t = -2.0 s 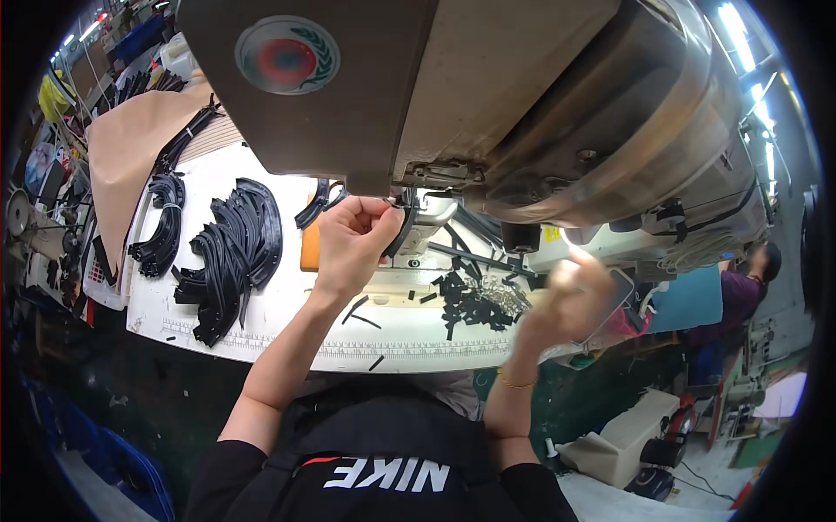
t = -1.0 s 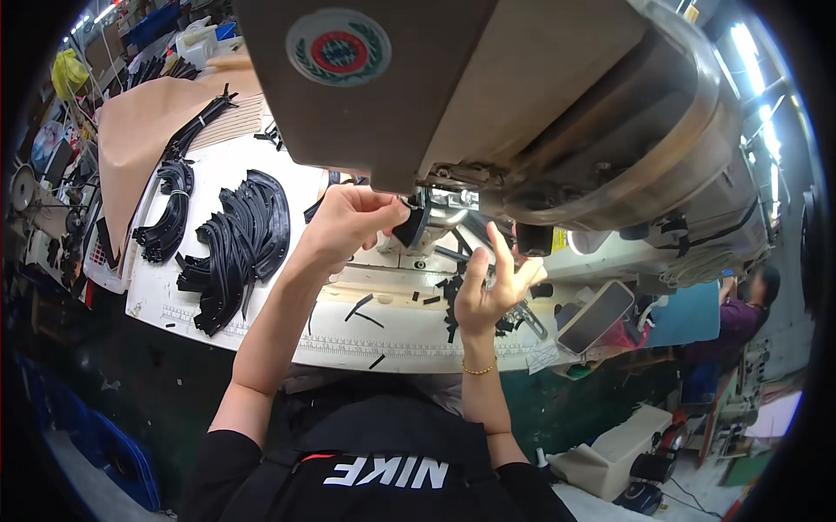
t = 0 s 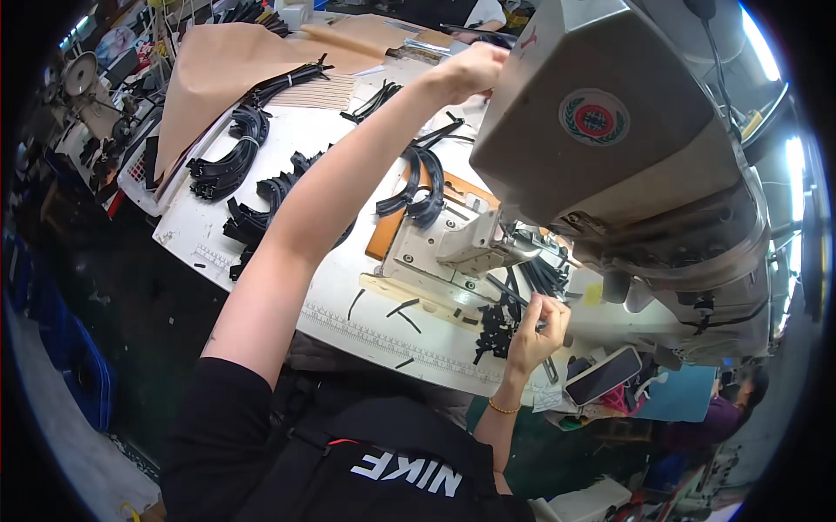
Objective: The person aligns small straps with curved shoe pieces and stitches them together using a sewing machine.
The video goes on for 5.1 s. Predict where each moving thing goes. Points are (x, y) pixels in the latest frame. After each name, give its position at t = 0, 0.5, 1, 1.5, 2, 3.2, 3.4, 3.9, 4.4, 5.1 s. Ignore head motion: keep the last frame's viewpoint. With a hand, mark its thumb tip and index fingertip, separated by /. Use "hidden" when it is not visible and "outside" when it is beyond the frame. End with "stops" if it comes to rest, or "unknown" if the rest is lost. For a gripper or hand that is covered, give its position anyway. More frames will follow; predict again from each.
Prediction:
curved black shoe piece: hidden hidden hidden (302, 174) (466, 281) (486, 251) (471, 267) (487, 251) stops
thin black strap: hidden hidden hidden (541, 300) (541, 300) (541, 300) (541, 300) (497, 278) (509, 271) (498, 250)
left hand: (521, 91)/(521, 93) (415, 183)/(397, 180) (278, 186)/(253, 183) (310, 208)/(306, 218) (487, 247)/(479, 256) (473, 264)/(476, 256) (469, 256)/(467, 256) (464, 249)/(469, 241) (468, 264)/(485, 237) (483, 266)/(486, 244)
right hand: (537, 301)/(536, 299) (510, 300)/(511, 301) (488, 304)/(488, 304) (425, 288)/(428, 286) (490, 270)/(476, 281) (487, 262)/(475, 260) (486, 259)/(477, 259) (497, 283)/(502, 278) (522, 284)/(524, 279) (502, 267)/(497, 269)

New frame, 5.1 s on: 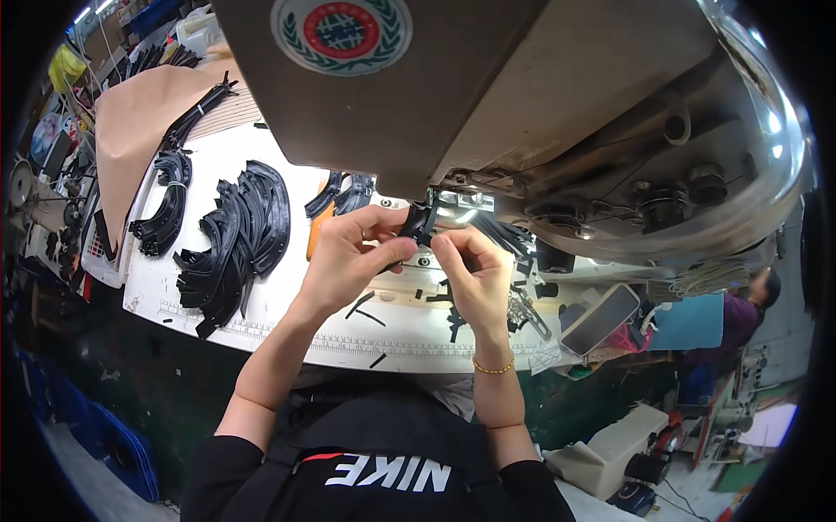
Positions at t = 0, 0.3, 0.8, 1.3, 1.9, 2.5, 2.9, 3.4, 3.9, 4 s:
curved black shoe piece: (411, 230) (412, 233) (405, 244) (410, 238) (407, 237) (405, 250) (399, 247) (404, 243) (417, 234) (418, 230)
left hand: (413, 248)/(413, 222) (410, 235)/(407, 223) (426, 214)/(419, 214) (417, 198)/(417, 207) (406, 224)/(405, 221) (407, 229)/(408, 221) (410, 220)/(409, 216) (395, 238)/(396, 236) (406, 265)/(404, 245) (409, 255)/(407, 235)
right hand: (437, 242)/(435, 245) (438, 240)/(436, 241) (495, 230)/(504, 211) (655, 291)/(658, 282) (477, 243)/(486, 235) (415, 254)/(413, 252) (423, 237)/(419, 228) (411, 240)/(409, 231) (428, 250)/(421, 239) (430, 243)/(418, 236)

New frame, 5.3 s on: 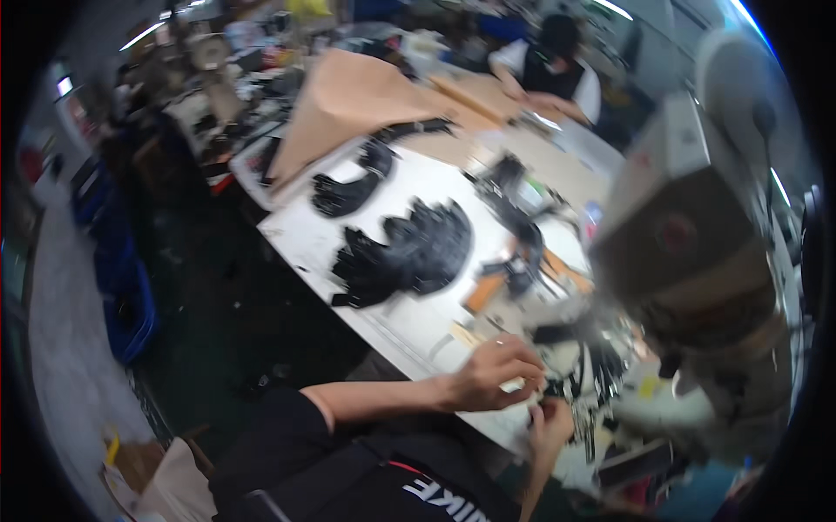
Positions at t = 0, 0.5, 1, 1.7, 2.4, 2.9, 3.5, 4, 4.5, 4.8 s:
short black loop strap: hidden (568, 423) (576, 433) (541, 389) (533, 383) (530, 390) (523, 398) (527, 391) (552, 348) (565, 321)
left hand: (535, 377)/(537, 372) (556, 388)/(560, 385) (565, 383)/(566, 381) (530, 376)/(530, 376) (524, 382)/(527, 375) (519, 387)/(526, 371) (517, 396)/(520, 391) (519, 395)/(522, 389) (550, 359)/(555, 346) (555, 322)/(562, 309)
right hand: (535, 408)/(547, 403) (579, 423)/(577, 423) (582, 437)/(585, 431) (542, 397)/(544, 394) (529, 391)/(533, 391) (530, 396)/(532, 396) (526, 398)/(534, 390) (526, 398)/(532, 392) (563, 363)/(567, 362) (570, 330)/(566, 327)

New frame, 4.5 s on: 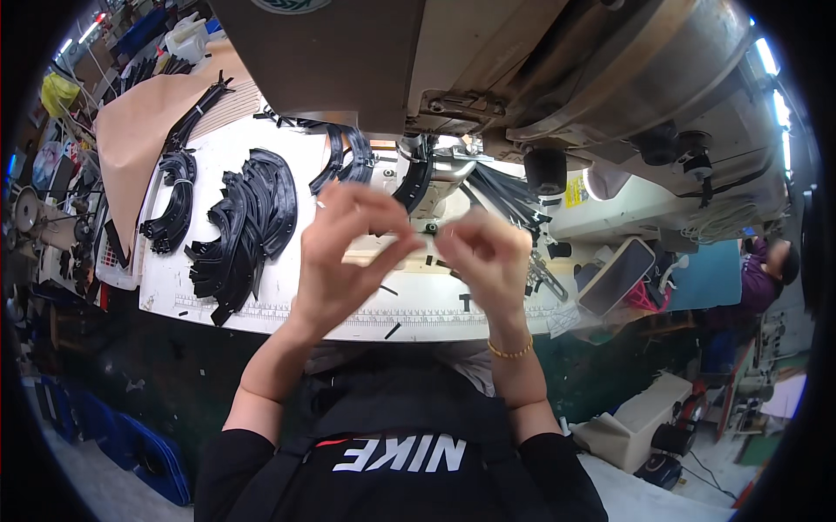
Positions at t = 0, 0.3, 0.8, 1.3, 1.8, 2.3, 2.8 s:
curved black shoe piece: (413, 188) (405, 190) (398, 205) (405, 205) (417, 196) (420, 186) (416, 181)
short black loop strap: (416, 229) (413, 192) (416, 191) hidden hidden hidden hidden
left hand: (414, 247)/(404, 230) (400, 200)/(395, 183) (406, 188)/(408, 189) (408, 188)/(407, 190) (416, 177)/(413, 179) (412, 163)/(412, 172) (406, 160)/(403, 167)
right hand: (436, 241)/(440, 237) (424, 198)/(420, 197) (424, 198)/(420, 197) (423, 199)/(417, 204) (503, 172)/(507, 166) (663, 233)/(664, 225) (507, 193)/(522, 173)

